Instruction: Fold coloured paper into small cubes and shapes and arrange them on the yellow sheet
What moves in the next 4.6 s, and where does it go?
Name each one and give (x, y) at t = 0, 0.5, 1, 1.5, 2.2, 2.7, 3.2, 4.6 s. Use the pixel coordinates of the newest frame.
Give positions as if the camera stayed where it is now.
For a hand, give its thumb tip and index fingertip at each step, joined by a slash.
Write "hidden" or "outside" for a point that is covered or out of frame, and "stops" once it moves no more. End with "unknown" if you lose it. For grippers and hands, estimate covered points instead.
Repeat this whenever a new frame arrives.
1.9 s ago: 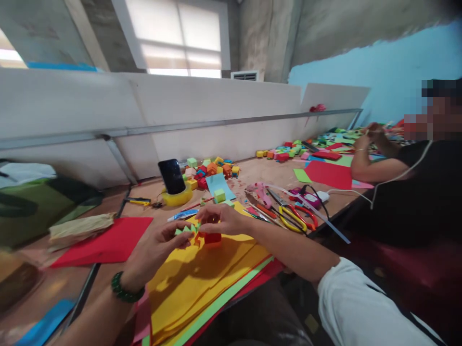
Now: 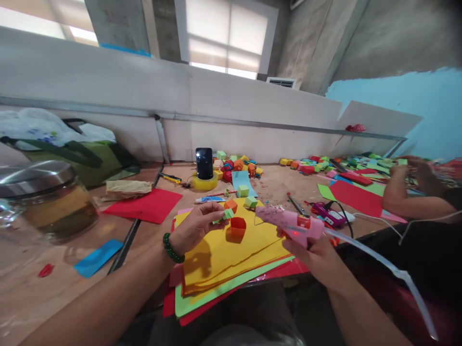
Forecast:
pink hot glue gun: (295, 226) (273, 237) (272, 239) (269, 240) (308, 207) (280, 183) (280, 191) (280, 191)
green folded paper spring: (227, 214) (227, 218) (227, 217) (227, 216) (229, 215) (225, 213) (226, 211) (222, 200)
left hand: (228, 213)/(221, 213) (232, 216)/(224, 216) (230, 215)/(223, 215) (230, 214)/(224, 214) (231, 215)/(224, 215) (228, 212)/(220, 211) (228, 211)/(225, 207) (218, 206)/(216, 200)
right hand: (280, 239)/(274, 232) (263, 250)/(261, 249) (262, 246)/(266, 251) (259, 246)/(270, 252) (286, 209)/(283, 208) (275, 187)/(284, 195) unknown

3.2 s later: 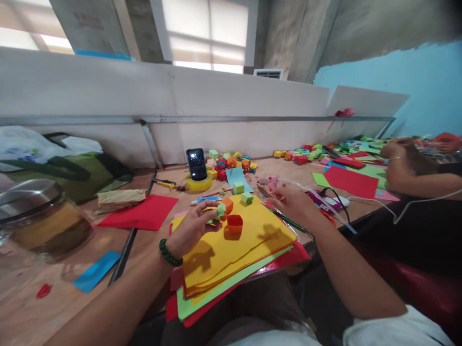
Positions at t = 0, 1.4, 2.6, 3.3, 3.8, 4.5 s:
green folded paper spring: (219, 210) (213, 200) (232, 216) (233, 220) (234, 221) (234, 224)
thin wooden stick: hidden (284, 208) hidden (273, 211) (273, 212) (269, 209)
left hand: (220, 210)/(218, 206) (210, 207)/(207, 201) (235, 214)/(232, 217) (238, 219)/(238, 222) (237, 225)/(240, 216) (238, 224)/(240, 222)

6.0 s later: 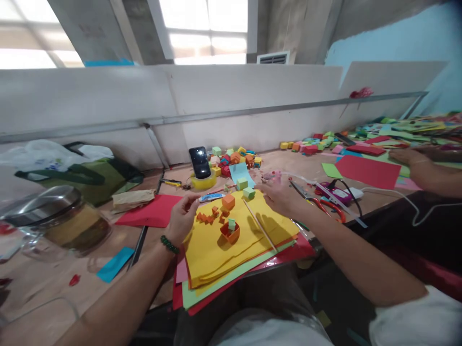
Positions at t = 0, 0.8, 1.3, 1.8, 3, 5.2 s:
pink hot glue gun: (274, 178) (274, 178) (274, 178) (274, 178) (274, 178) (269, 222)
green folded paper spring: (232, 225) (232, 225) (232, 225) (232, 225) (244, 212) (226, 208)
open orange paper box: (230, 234) (230, 234) (230, 234) (230, 234) (239, 213) (231, 208)
small light green paper box: (248, 194) (209, 212) (206, 211) (206, 212) (223, 234) (223, 234)
left hand: (201, 200)/(202, 197) (208, 219)/(214, 208) (207, 222)/(206, 208) (209, 220)/(207, 202) (234, 224)/(225, 208) (232, 217)/(236, 207)
right hand: (268, 198)/(254, 191) (209, 205)/(204, 208) (224, 200)/(228, 206) (237, 206)/(235, 208) (235, 218)/(245, 184) (263, 235)/(249, 215)

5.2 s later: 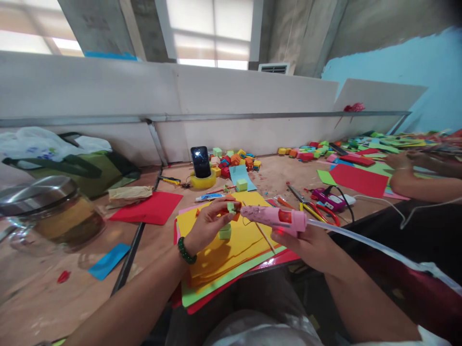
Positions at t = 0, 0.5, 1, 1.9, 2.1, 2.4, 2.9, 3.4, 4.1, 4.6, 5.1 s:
pink hot glue gun: (279, 219) (277, 221) (276, 224) (279, 188) (279, 183) stops
green folded paper spring: (231, 207) (233, 210) (233, 209) (223, 199) (226, 202) hidden hidden hidden (204, 194) (205, 195) (212, 204)
open orange paper box: (235, 207) (236, 210) (236, 208) (227, 203) (225, 203) (229, 204) (236, 209) (225, 205) (193, 192) (192, 194) (195, 196)
left hand: (237, 214)/(240, 206) (238, 214)/(241, 208) (237, 215)/(241, 207) (230, 205)/(230, 198) (229, 205)/(232, 198) (229, 217)/(241, 210) (237, 229)/(244, 208) (230, 207)/(228, 192) (199, 193)/(197, 184) (199, 194)/(198, 184) (202, 196)/(200, 186)

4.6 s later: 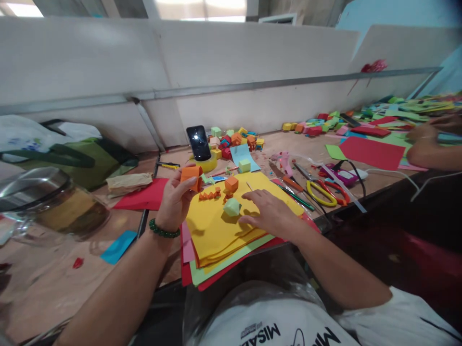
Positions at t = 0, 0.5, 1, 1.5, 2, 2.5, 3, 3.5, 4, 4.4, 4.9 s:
green folded paper spring: (205, 179) (214, 188) (222, 197) (231, 206) hidden hidden hidden hidden hidden hidden hidden
open orange paper box: (191, 178) (194, 180) (195, 182) (220, 199) (228, 205) (230, 198) (227, 198) (229, 205) (232, 207) stops
small light green paper box: (232, 208) (226, 217) (236, 209) (246, 218) (238, 216) (239, 214) stops
thin wooden stick: (256, 196) (256, 196) (256, 196) (256, 196) (256, 196) (256, 196) (256, 196) (265, 205) (318, 189) (282, 189) (266, 189)
left hand: (197, 178)/(196, 167) (201, 180)/(198, 169) (204, 183)/(200, 168) (226, 207)/(226, 185) (229, 211)/(236, 189) (238, 201)/(231, 181) (234, 206)/(231, 185) (237, 212)/(233, 196) (242, 216)/(233, 197) (242, 215)/(235, 197) (237, 217)/(236, 197)
right hand: (240, 215)/(242, 196) (229, 210)/(233, 209) (232, 221)/(236, 215) (247, 228)/(241, 197) (241, 226)/(238, 197) (231, 209)/(230, 193) (259, 195)/(252, 192) (279, 208)/(263, 210) (300, 189)/(298, 185) (272, 196)/(269, 198) (260, 197)/(257, 199)

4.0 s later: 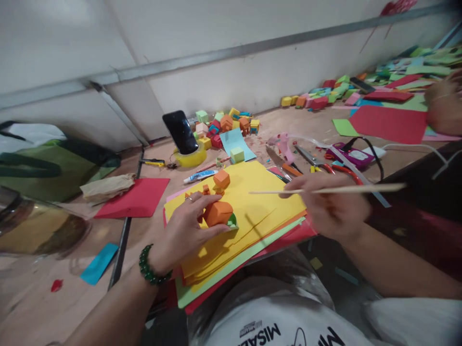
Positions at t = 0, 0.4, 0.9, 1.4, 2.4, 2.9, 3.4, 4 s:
open orange paper box: (218, 213) (220, 214) (221, 214) (221, 216) (216, 211) (217, 208) (206, 199) (189, 183)
small light green paper box: (232, 222) (232, 222) (232, 222) (232, 222) (232, 222) (232, 211) (224, 199) (204, 176)
thin wooden stick: (327, 190) (274, 196) (254, 194) (258, 195) (253, 187) (262, 211) stops
left hand: (230, 224)/(220, 199) (230, 223)/(222, 199) (225, 223)/(224, 199) (220, 223)/(224, 199) (224, 221)/(222, 198) (226, 220)/(222, 199) (218, 207)/(217, 185) (180, 178)/(193, 169)
right hand: (301, 189)/(298, 184) (263, 204)/(258, 207) (248, 205)/(244, 208) (253, 203)/(248, 206) (272, 191)/(253, 194) (229, 220)/(231, 189) (226, 197)/(217, 183) (204, 186)/(194, 166)

